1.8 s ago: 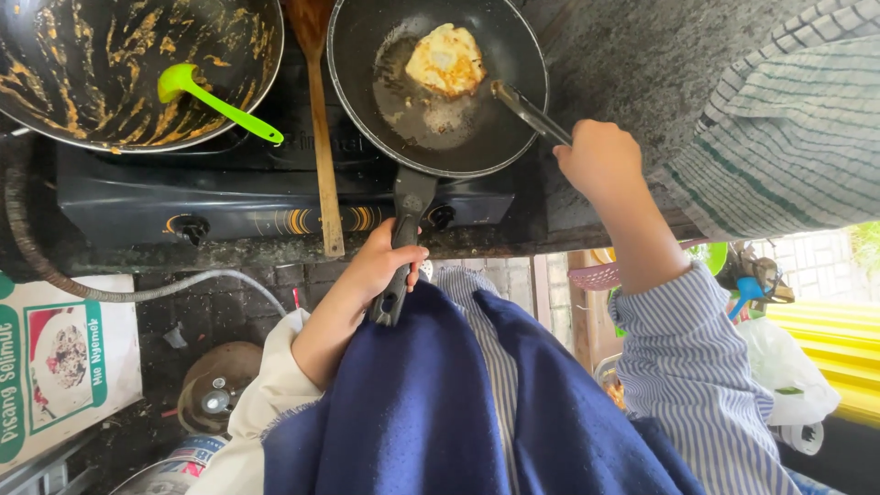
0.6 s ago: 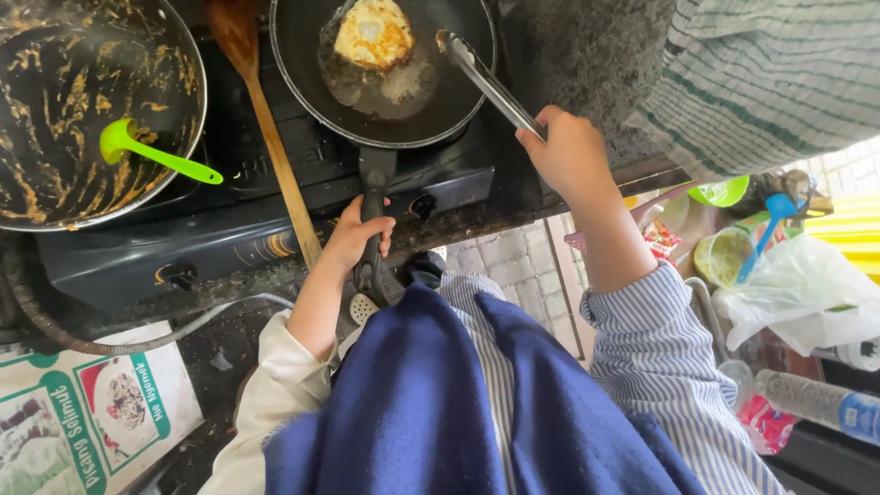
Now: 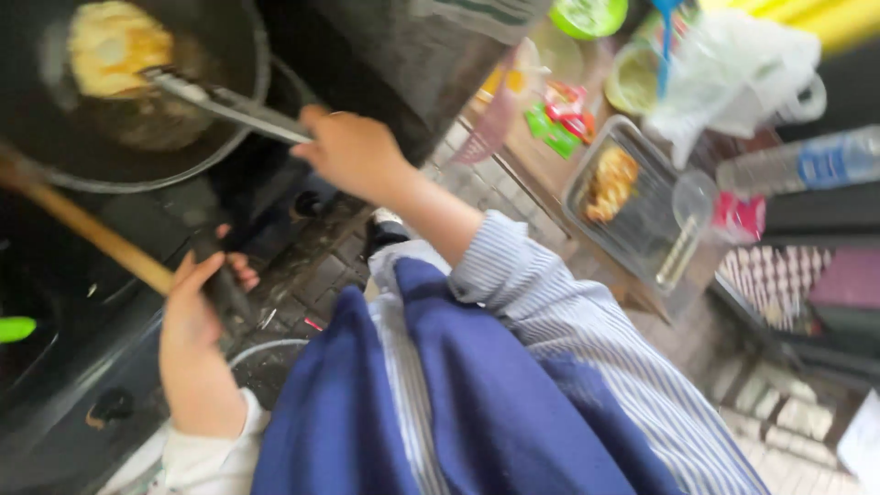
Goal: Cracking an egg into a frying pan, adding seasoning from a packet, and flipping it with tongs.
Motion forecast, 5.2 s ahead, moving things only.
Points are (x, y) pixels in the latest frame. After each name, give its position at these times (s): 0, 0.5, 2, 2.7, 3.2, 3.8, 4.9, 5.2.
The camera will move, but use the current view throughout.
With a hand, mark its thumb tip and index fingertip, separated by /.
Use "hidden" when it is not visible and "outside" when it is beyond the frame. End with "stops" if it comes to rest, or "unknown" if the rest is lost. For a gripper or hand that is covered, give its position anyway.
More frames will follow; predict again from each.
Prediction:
small black frying pan: (124, 62) (178, 80) (115, 72) stops
metal tongs: (231, 106) (251, 117) (213, 135) (234, 51) (177, 5) (168, 37) (208, 43) (193, 82)
fried egg: (117, 48) (117, 48) (117, 48) (117, 48) (117, 48) (97, 88) (126, 112) (110, 124)
left hand: (222, 253)/(222, 242) (223, 300)/(221, 268) (239, 326)/(228, 323) (250, 330)/(235, 301) (234, 336)/(213, 310) (224, 326)/(195, 311) (230, 357)/(212, 332) (225, 354)/(208, 328)
right hand: (302, 148)/(311, 131) (308, 169)/(320, 159) (291, 188)/(301, 167) (311, 90)/(323, 74) (257, 21)/outside (227, 39)/(232, 21) (251, 47)/(269, 34) (255, 86)/(253, 53)

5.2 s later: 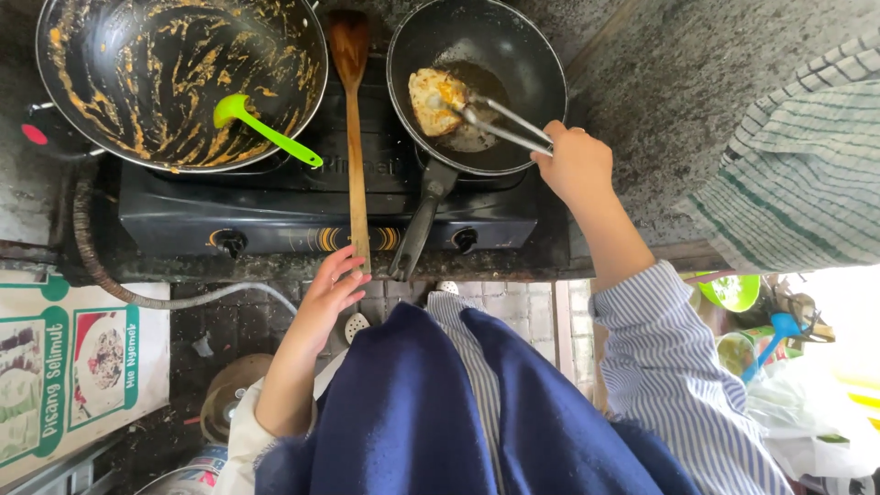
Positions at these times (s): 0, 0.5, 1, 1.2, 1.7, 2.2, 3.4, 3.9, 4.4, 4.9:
metal tongs: (506, 124) (478, 130) (495, 135) (513, 138) (528, 110) (493, 116) (494, 116) (537, 130) (518, 145) (474, 109)
fried egg: (437, 102) (434, 85) (435, 79) (440, 84) (455, 75) (455, 75) (464, 84) (467, 96) stops
left hand: (360, 274)/(354, 248) (348, 277)/(343, 250) (339, 279)/(334, 252) (347, 278)/(341, 251) (341, 277)/(337, 252) (354, 274)/(347, 250) (345, 284)/(339, 258) (345, 286)/(340, 259) (348, 285)/(343, 260) (339, 295)/(333, 268)
right hand: (536, 154)/(550, 140) (519, 160)/(518, 144) (521, 160)/(529, 145) (548, 164)/(556, 145) (561, 148)/(575, 122) (511, 155)/(528, 129) (520, 154)/(533, 138) (558, 162)/(575, 159) (543, 173)/(560, 155) (499, 139)/(510, 129)

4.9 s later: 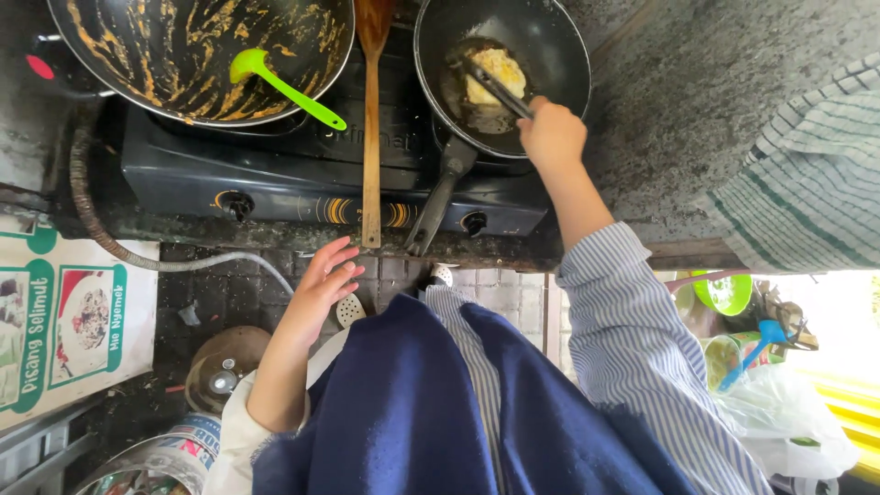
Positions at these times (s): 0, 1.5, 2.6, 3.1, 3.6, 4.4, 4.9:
small black frying pan: (502, 70) (502, 70) (502, 70) (502, 70) (502, 70) (510, 52) (509, 69)
metal tongs: (500, 91) (522, 102) (556, 120) (515, 101) (552, 97) (547, 155) (561, 172)
fried egg: (496, 76) (499, 65) (481, 66) (481, 66) (481, 66) (481, 66) (482, 75)
left hand: (353, 266)/(347, 240) (354, 268)/(350, 242) (376, 256)/(372, 232) (367, 247)/(366, 225) (400, 217)/(397, 206) (425, 175)/(433, 175) (428, 217)/(425, 209)
right hand: (522, 123)/(534, 115) (546, 143)/(559, 130) (572, 162)/(585, 157) (532, 142)/(546, 136) (563, 150)/(575, 147) (545, 210)/(556, 207) (557, 237)/(563, 233)

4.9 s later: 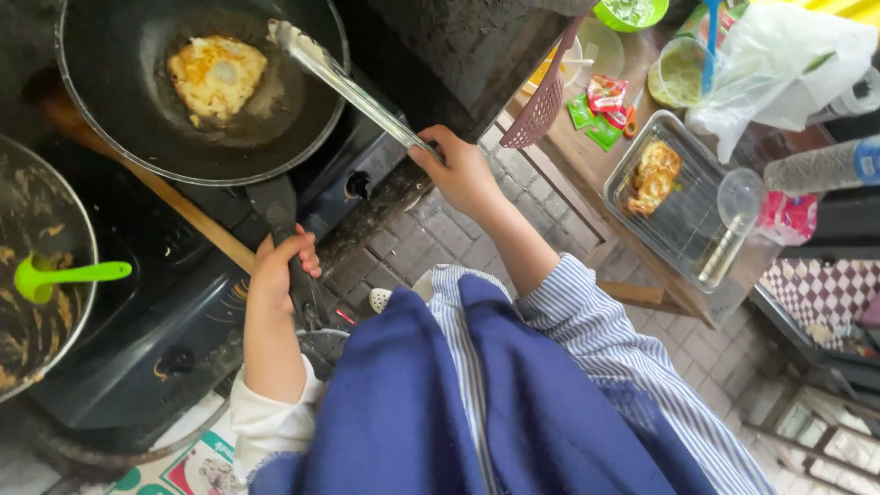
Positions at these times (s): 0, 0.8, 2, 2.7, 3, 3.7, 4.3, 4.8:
small black frying pan: (204, 66) (456, 285) (661, 274) (680, 252) (678, 246) (645, 245) (625, 260) (591, 277)
metal tongs: (357, 96) (536, 245) (684, 282) (675, 234) (706, 234) (817, 224) (751, 248) (678, 264)
fried egg: (216, 76) (415, 252) (608, 230) (634, 184) (624, 190) (746, 168) (676, 212) (676, 212)
left hand: (313, 236)/(304, 232) (497, 396)/(484, 390) (617, 391)/(606, 384) (642, 372)/(628, 362) (640, 367)/(627, 358) (611, 370)/(599, 363) (596, 390)/(585, 381) (572, 421)/(560, 410)
right hand: (413, 154)/(419, 141) (597, 239)/(586, 224) (716, 320)/(736, 295) (705, 271)/(715, 259) (735, 277)/(755, 266) (833, 274)/(854, 265) (757, 283)/(770, 278) (735, 313)/(729, 303)

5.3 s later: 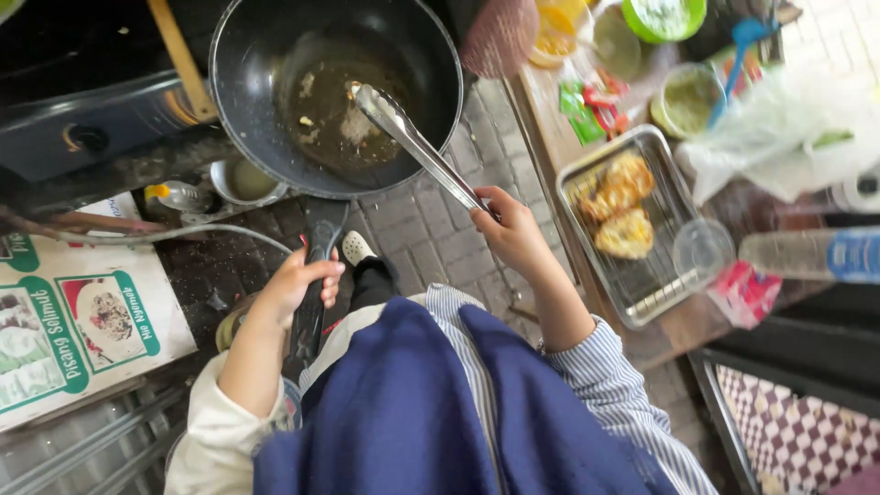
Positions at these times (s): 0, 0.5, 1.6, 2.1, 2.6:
small black frying pan: (337, 83) outside outside stops
metal tongs: (424, 153) outside outside outside outside
left hand: (343, 267)/(338, 258) (281, 67)/(274, 64) (237, 17)/(250, 28) (236, 60)/(232, 48) (252, 77)/(205, 25)
right hand: (476, 212)/(474, 197) (389, 26)/(401, 17) outside outside (391, 27)/(382, 38)

